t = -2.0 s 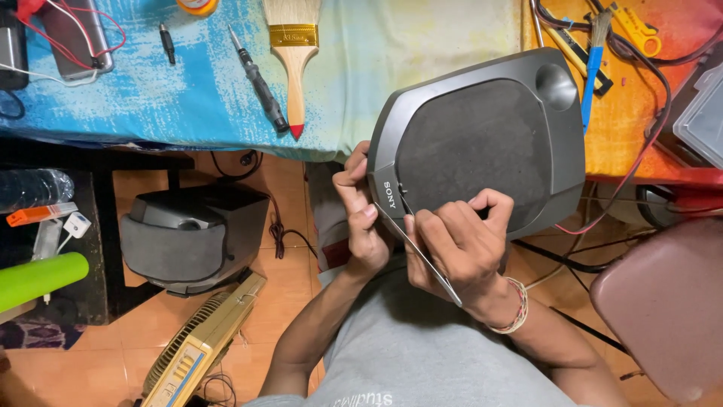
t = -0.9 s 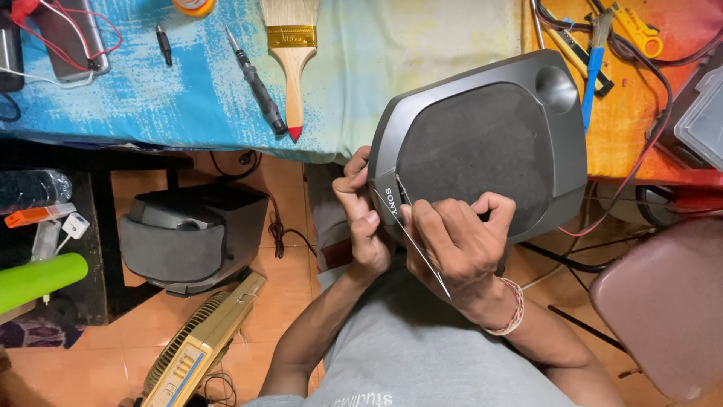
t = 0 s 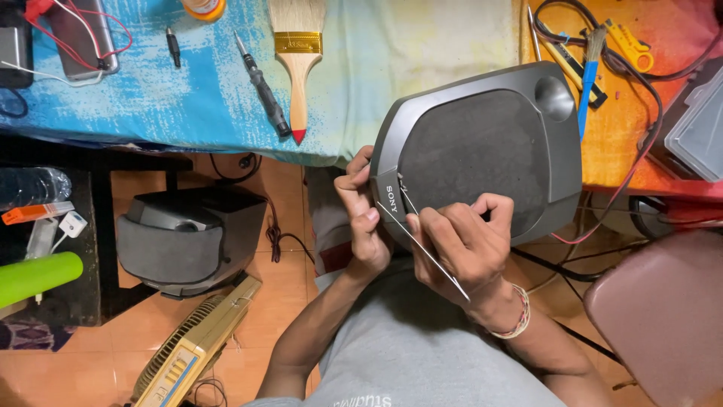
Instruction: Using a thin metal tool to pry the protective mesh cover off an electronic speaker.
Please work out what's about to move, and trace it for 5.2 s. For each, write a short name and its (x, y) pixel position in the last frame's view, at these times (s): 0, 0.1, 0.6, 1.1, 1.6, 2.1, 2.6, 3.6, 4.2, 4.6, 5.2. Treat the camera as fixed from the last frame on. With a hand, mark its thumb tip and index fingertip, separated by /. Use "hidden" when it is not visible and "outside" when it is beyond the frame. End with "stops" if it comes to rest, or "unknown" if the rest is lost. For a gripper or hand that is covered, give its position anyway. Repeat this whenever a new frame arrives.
gray Sony speaker with mesh cover: (477, 158) (475, 159) (461, 168) (456, 173) (452, 183) (449, 193) (448, 187) (455, 187) (468, 184) (482, 193) (488, 191)
metal tweezers: (429, 253) (438, 259) (445, 258) (440, 261) (443, 261) (445, 258) (456, 248) (468, 241) (452, 264) (465, 299) (468, 316)
left hand: (374, 215)/(369, 181) (375, 214)/(369, 180) (391, 217)/(358, 164) (377, 206)/(368, 184) (368, 201)/(370, 200) (323, 210)/(328, 210) (357, 213)/(354, 188) (425, 276)/(428, 224) (386, 223)/(378, 201) (413, 262)/(413, 212) (410, 265)/(419, 232)
right hand: (419, 215)/(420, 227) (422, 220)/(425, 230) (417, 239)/(414, 235) (414, 247)/(415, 242) (416, 245)/(414, 241) (415, 244)/(415, 244) (423, 232)/(423, 234) (435, 226)/(432, 232) (419, 245)/(425, 249) (439, 271)/(448, 273) (443, 282)/(447, 288)

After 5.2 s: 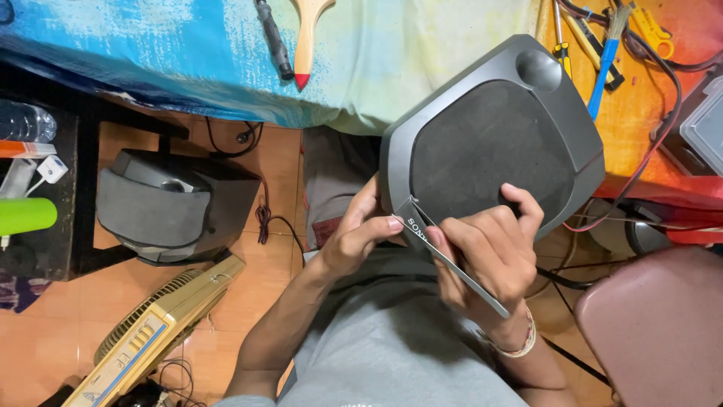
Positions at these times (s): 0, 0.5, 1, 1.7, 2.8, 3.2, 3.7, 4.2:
gray Sony speaker with mesh cover: (490, 147) (491, 147) (494, 149) (492, 153) (493, 154) (493, 154) (488, 155) (464, 147)
metal tweezers: (456, 267) (456, 271) (446, 267) (455, 277) (443, 275) (452, 275) (490, 237) (450, 211)
left hand: (399, 220)/(412, 190) (403, 225)/(413, 198) (404, 232)/(413, 200) (402, 230)/(409, 210) (406, 232)/(410, 212) (408, 234)/(411, 215) (399, 218)/(384, 186) (403, 180)/(366, 150)
right hand: (434, 228)/(436, 238) (434, 231)/(439, 241) (430, 223)/(434, 235) (439, 234)/(440, 245) (431, 233)/(435, 244) (437, 234)/(440, 245) (466, 203)/(475, 204) (424, 183)/(433, 186)

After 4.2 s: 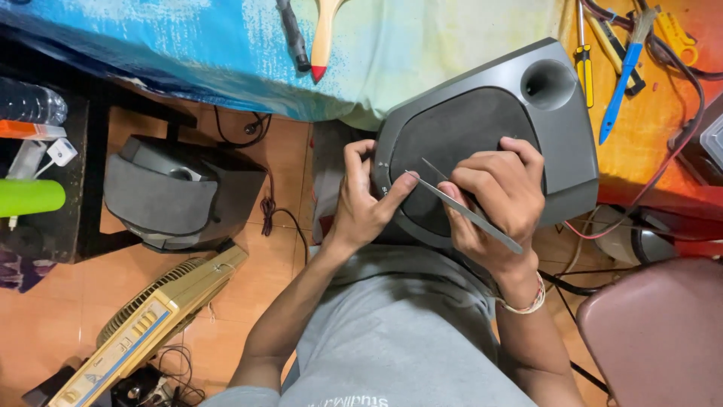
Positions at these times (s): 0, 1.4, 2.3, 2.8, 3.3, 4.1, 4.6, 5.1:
gray Sony speaker with mesh cover: (482, 147) (479, 139) (479, 141) (479, 139) (481, 140) (482, 143) (499, 158) (450, 102)
metal tweezers: (467, 211) (447, 196) (464, 157) (470, 153) (466, 156) (461, 205) (509, 228) (448, 234)
left hand: (418, 178)/(381, 147) (328, 144)/(371, 167) (313, 145)/(319, 143) (344, 145)/(363, 145) (366, 163)/(341, 184) (384, 149)/(407, 139) (419, 205)/(429, 157) (387, 180)/(390, 143)
right hand: (442, 182)/(450, 186) (428, 168)/(435, 174) (442, 139)/(435, 146) (442, 129)/(434, 138) (441, 132)/(437, 144) (427, 183)/(434, 188) (472, 199)/(474, 201) (418, 206)/(434, 212)

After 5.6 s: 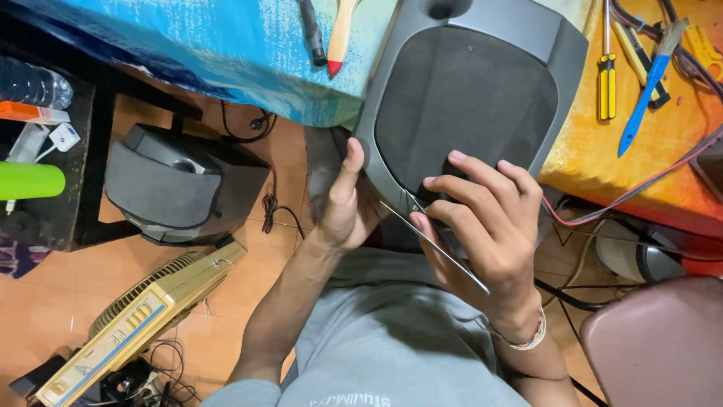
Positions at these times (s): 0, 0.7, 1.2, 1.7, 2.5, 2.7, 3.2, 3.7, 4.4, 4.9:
gray Sony speaker with mesh cover: (469, 107) (484, 138) (487, 140) (489, 152) (490, 154) (490, 153) (488, 154) (492, 152) stops
metal tweezers: (437, 248) (425, 256) (400, 249) (408, 261) (424, 227) (432, 181) (424, 103) (499, 134) (484, 159) (421, 257)
left hand: (354, 140)/(405, 138) (359, 110)/(409, 116) (365, 125)/(427, 150) (362, 151)/(376, 148) (368, 150)/(377, 147) (368, 137)/(428, 130) (359, 133)/(406, 120) (364, 128)/(426, 126) (369, 136)/(422, 133) (367, 135)/(432, 135)
right hand: (419, 206)/(429, 217) (408, 211)/(423, 222) (403, 208)/(411, 219) (411, 214)/(413, 228) (416, 215)/(416, 205) (401, 191)/(416, 183) (408, 141)/(407, 141) (460, 164)/(464, 169) (463, 191)/(451, 193) (413, 247)/(413, 228)

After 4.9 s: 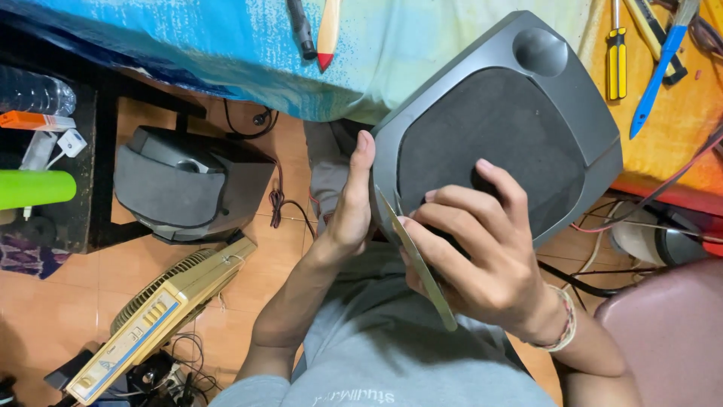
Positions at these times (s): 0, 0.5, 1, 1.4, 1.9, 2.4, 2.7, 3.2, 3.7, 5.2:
gray Sony speaker with mesh cover: (495, 141) (494, 139) (494, 142) (494, 140) (496, 139) (499, 142) (501, 144) (505, 150) (505, 156) (515, 161)
metal tweezers: (417, 259) (415, 279) (415, 275) (410, 275) (414, 275) (442, 303) (439, 298) (428, 293) (427, 288) (451, 304)
left hand: (360, 132)/(429, 128) (356, 140)/(395, 129) (354, 152)/(369, 144) (354, 149)/(388, 137) (358, 155)/(372, 144) (370, 145)/(428, 140) (368, 151)/(392, 138) (375, 166)/(383, 159) (386, 166)/(382, 193) (394, 161)/(440, 173)
right hand: (408, 249)/(408, 229) (421, 253)/(405, 232) (417, 236)/(407, 224) (410, 235)/(401, 224) (424, 234)/(407, 219) (429, 248)/(420, 238) (415, 246)/(423, 244) (415, 249)/(424, 247) (415, 250)/(423, 253) (435, 262)/(443, 268)

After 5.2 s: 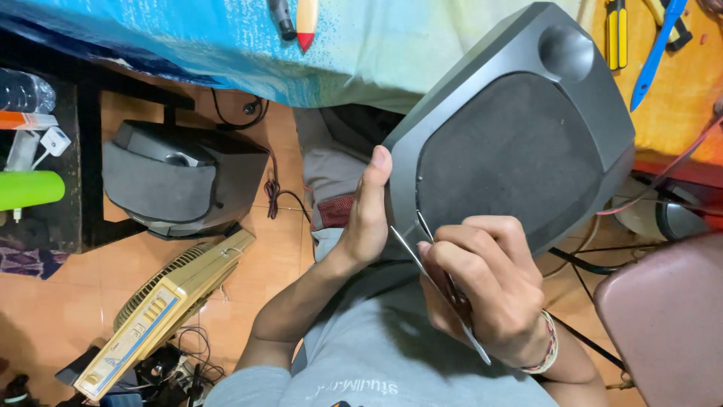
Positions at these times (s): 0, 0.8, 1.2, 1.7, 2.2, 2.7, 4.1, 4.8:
metal tweezers: (443, 293) (449, 281) (442, 277) (455, 286) (467, 265) (446, 283) (447, 273) (454, 279)
left hand: (380, 146)/(430, 156) (384, 161)/(410, 174) (384, 155)/(379, 183) (387, 163)/(394, 190) (379, 162)/(417, 189) (383, 157)/(387, 189) (387, 165)/(400, 189) (388, 159)/(418, 171)
right hand: (425, 251)/(434, 256) (423, 233)/(437, 243) (418, 224)/(425, 231) (433, 240)/(453, 254) (455, 224)/(452, 237) (438, 235)/(453, 260) (436, 219)/(447, 247) (437, 228)/(452, 251)

